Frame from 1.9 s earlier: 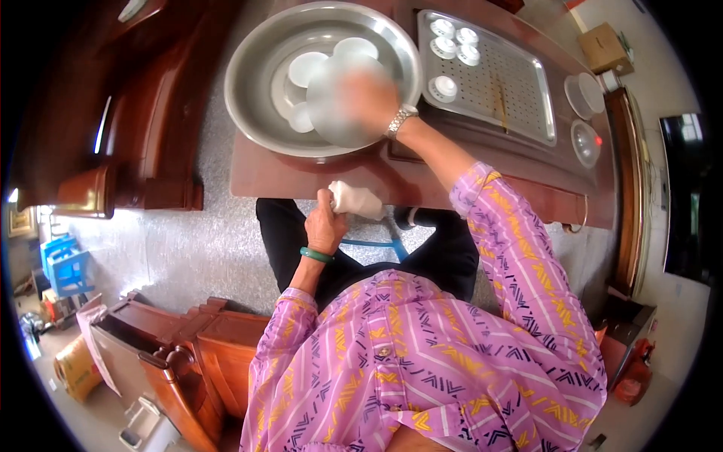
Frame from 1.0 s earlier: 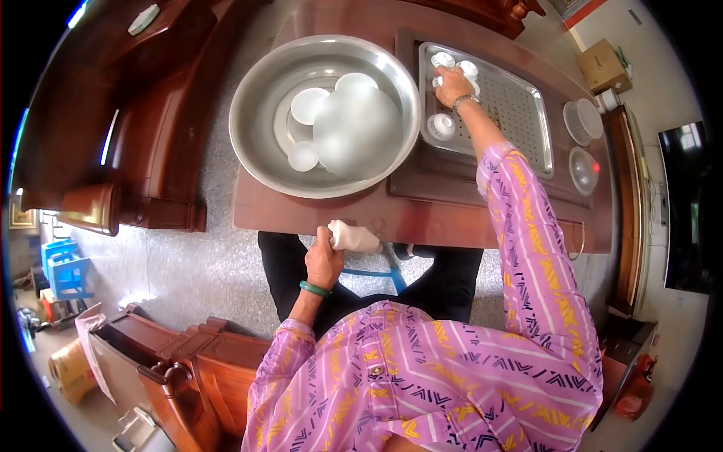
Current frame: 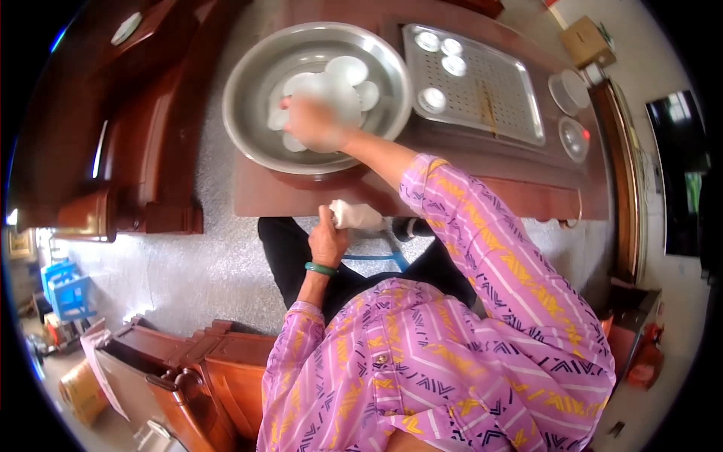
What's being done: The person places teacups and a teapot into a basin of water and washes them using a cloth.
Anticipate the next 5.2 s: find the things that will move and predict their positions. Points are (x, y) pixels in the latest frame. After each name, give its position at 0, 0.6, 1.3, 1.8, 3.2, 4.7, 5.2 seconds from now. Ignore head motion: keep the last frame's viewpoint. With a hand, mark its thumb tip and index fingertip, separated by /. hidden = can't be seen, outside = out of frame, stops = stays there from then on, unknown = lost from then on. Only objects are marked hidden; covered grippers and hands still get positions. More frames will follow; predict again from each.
white cloth: (357, 216) (354, 216) (286, 204) (335, 177) (333, 202) (337, 180) (335, 179)
small white teacup: (432, 101) (428, 97) hidden hidden (316, 130) stops
small white teacup: (454, 66) (454, 66) (454, 66) (454, 66) (310, 61) (309, 67) (309, 67)
small white teacup: (427, 42) (427, 42) (427, 42) (427, 42) (427, 42) (422, 44) (321, 41)
left hand: (342, 222)/(332, 214) (344, 221)/(331, 214) (268, 222)/(261, 210) (319, 185)/(307, 177) (317, 215)/(307, 206) (326, 192)/(313, 182) (323, 189)/(313, 180)
right hand: (290, 127)/(287, 112) (424, 105)/(432, 91) (293, 134)/(291, 111) (336, 118)/(332, 109) (311, 68)/(322, 62) (425, 47)/(422, 33) (315, 53)/(318, 29)

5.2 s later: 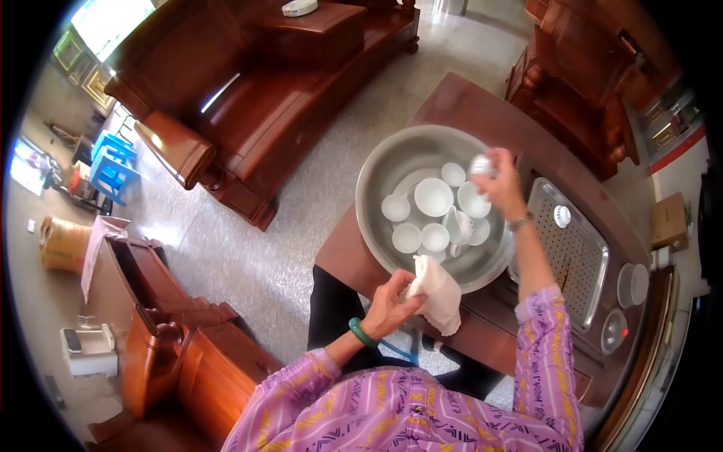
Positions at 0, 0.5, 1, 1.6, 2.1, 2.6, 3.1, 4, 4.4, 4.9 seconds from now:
white cloth: (436, 294) (411, 317) (441, 326) (446, 319) (439, 329) (408, 320) (422, 255) (446, 286) (448, 320) (464, 370)
small white teacup: (482, 166) (405, 174) (413, 175) stops
small white teacup: (561, 216) (561, 216) (561, 216) (559, 213) (510, 187) (400, 202) stops
left hand: (423, 297)/(418, 283) (396, 319)/(389, 306) (425, 327)/(421, 315) (435, 321)/(427, 309) (427, 331)/(420, 317) (391, 324)/(388, 312) (399, 260)/(392, 247) (418, 303)/(441, 271) (412, 332)/(435, 300) (437, 355)/(450, 349)
right hand: (475, 177)/(487, 155) (402, 192)/(409, 177) (446, 200)/(444, 192) (558, 216)/(565, 206) (508, 188)/(510, 176) (399, 207)/(414, 189) (473, 216)/(452, 218) (503, 280)/(501, 256) (502, 301)/(496, 276) (472, 356)/(467, 322)

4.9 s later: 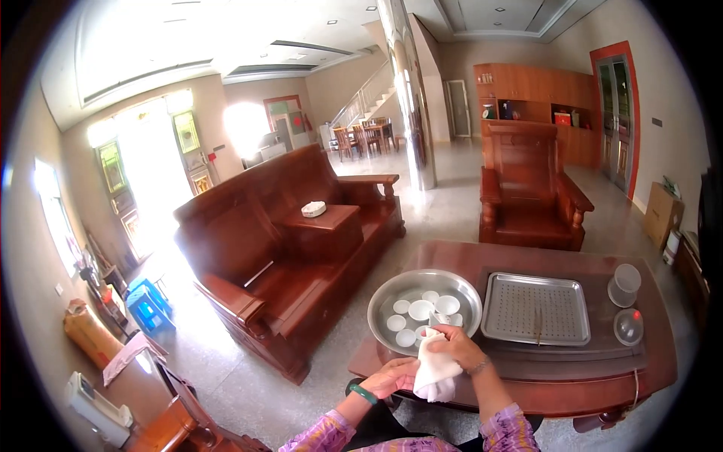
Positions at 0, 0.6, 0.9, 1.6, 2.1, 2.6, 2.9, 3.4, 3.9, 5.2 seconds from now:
white cloth: (436, 366) (438, 353) (446, 361) (448, 345) (451, 363) (435, 379) (419, 380) (401, 372) (440, 332) (445, 316)
thin tea tongs: (538, 323) (538, 323) (538, 323) (538, 323) (538, 323) (539, 318) (499, 308) (430, 328) stops
left hand: (415, 362)/(428, 365) (421, 353)/(426, 344) (437, 358)/(445, 353) (421, 347)/(445, 359) (443, 356)/(450, 354) (429, 372)/(433, 367) (414, 372)/(418, 369) (390, 362)/(396, 360) (408, 330)/(420, 331) (417, 324)/(416, 324)
right hand: (430, 347)/(423, 334) (456, 345)/(448, 343) (458, 335)/(451, 339) (451, 332)/(448, 329) (476, 352)/(475, 351) (538, 328)/(543, 327) (506, 320)/(507, 320) (436, 336)/(441, 338) (442, 326)/(444, 320) (440, 312)/(445, 317)

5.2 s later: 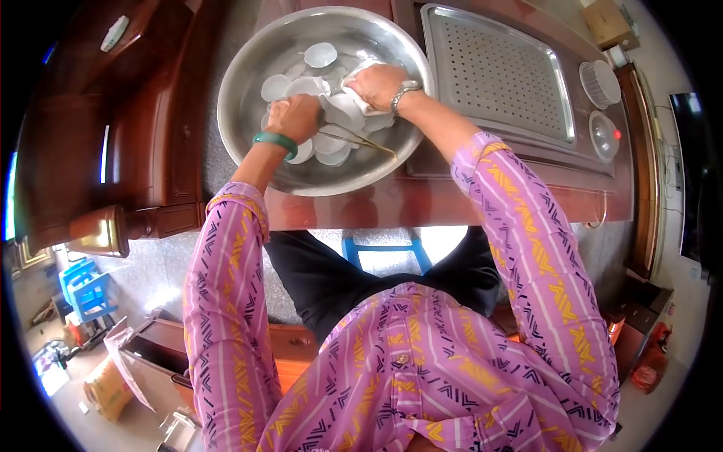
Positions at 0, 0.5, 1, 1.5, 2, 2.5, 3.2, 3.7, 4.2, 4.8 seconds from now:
white cloth: (359, 88) (299, 81) (317, 54) (348, 83) (313, 61) (347, 62) hidden hidden (332, 81) (342, 106)
white tea bowl: (306, 90) (294, 74) (313, 78) (323, 80) hidden hidden hidden hidden (322, 82) (325, 85)
left hand: (311, 116)/(311, 114) (307, 76)/(313, 76) (318, 85)/(317, 88) (330, 98)/(328, 92) (334, 83)/(335, 85) (313, 86)/(314, 85) (310, 102)/(315, 92) (309, 90)/(299, 73) (309, 81)/(311, 68) (289, 131)/(276, 116)
right hand: (347, 84)/(359, 88) (300, 74)/(302, 55) (320, 58)/(324, 59) (350, 73)/(343, 68) (307, 74)/(306, 65) (348, 63)/(349, 62) (334, 90)/(333, 84) (338, 92)/(338, 84) (345, 87)/(338, 72) (336, 102)/(337, 87)

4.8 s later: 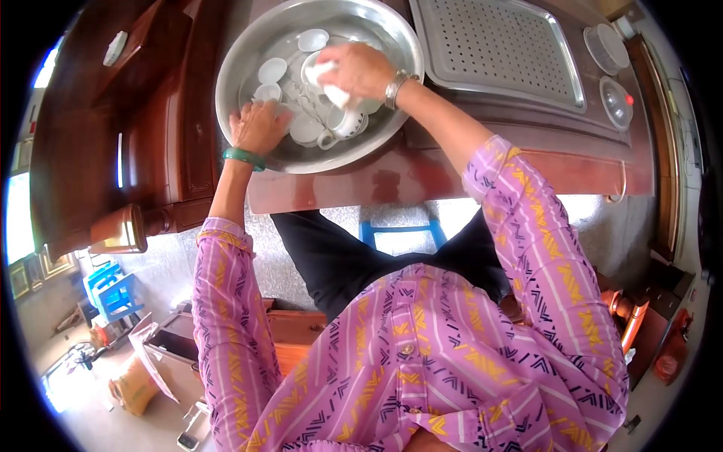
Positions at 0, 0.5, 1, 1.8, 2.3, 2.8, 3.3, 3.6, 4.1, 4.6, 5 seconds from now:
white cloth: (331, 84) (331, 84) (336, 84) (346, 84) (339, 92) (341, 93) (338, 93) (339, 91) (343, 88) (346, 100) (348, 86)
small white teacup: (306, 128) (306, 128) (306, 128) (306, 128) (306, 128) (306, 128) (306, 128) (306, 128) (299, 135) (322, 125) (317, 113)
left hand: (285, 114)/(272, 102) (301, 124)/(281, 94) unknown
right hand: (323, 80)/(324, 67) (338, 94)/(335, 79) unknown

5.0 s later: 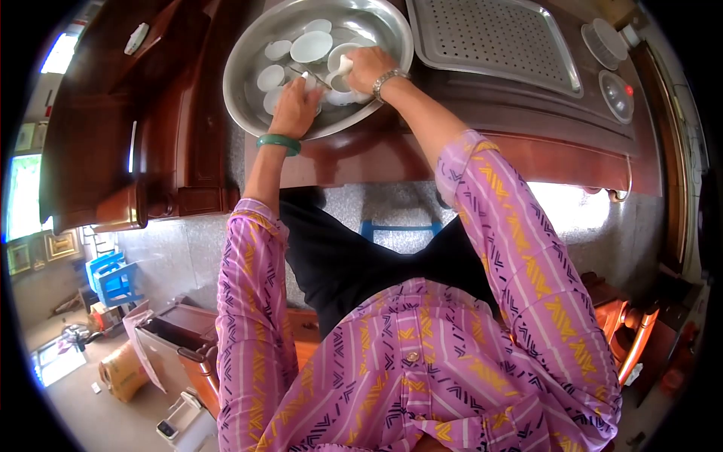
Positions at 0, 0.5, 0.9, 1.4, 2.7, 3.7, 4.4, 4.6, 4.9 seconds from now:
white cloth: (345, 68) (303, 68) (295, 70) (341, 68) (335, 72) (296, 67) (342, 83) (278, 72) (361, 80)
small white teacup: (311, 85) (310, 84) (309, 83) (308, 82) hidden hidden (306, 69) (309, 70) (313, 73)
left hand: (318, 93)/(306, 88) (305, 79)/(315, 80) (312, 83)/(319, 79) (309, 76)/(314, 81) (323, 86)/(326, 84) (316, 80)/(320, 79) (302, 74)/(307, 71) (299, 77)/(303, 76) (301, 74)/(310, 73)
right hand: (348, 77)/(347, 66) (305, 71)/(313, 55) (294, 74)/(305, 67) (348, 75)/(347, 68) (324, 50)/(325, 53) (296, 65)/(304, 62) (321, 50)/(321, 57) (284, 75)/(284, 56) (340, 52)/(348, 50)

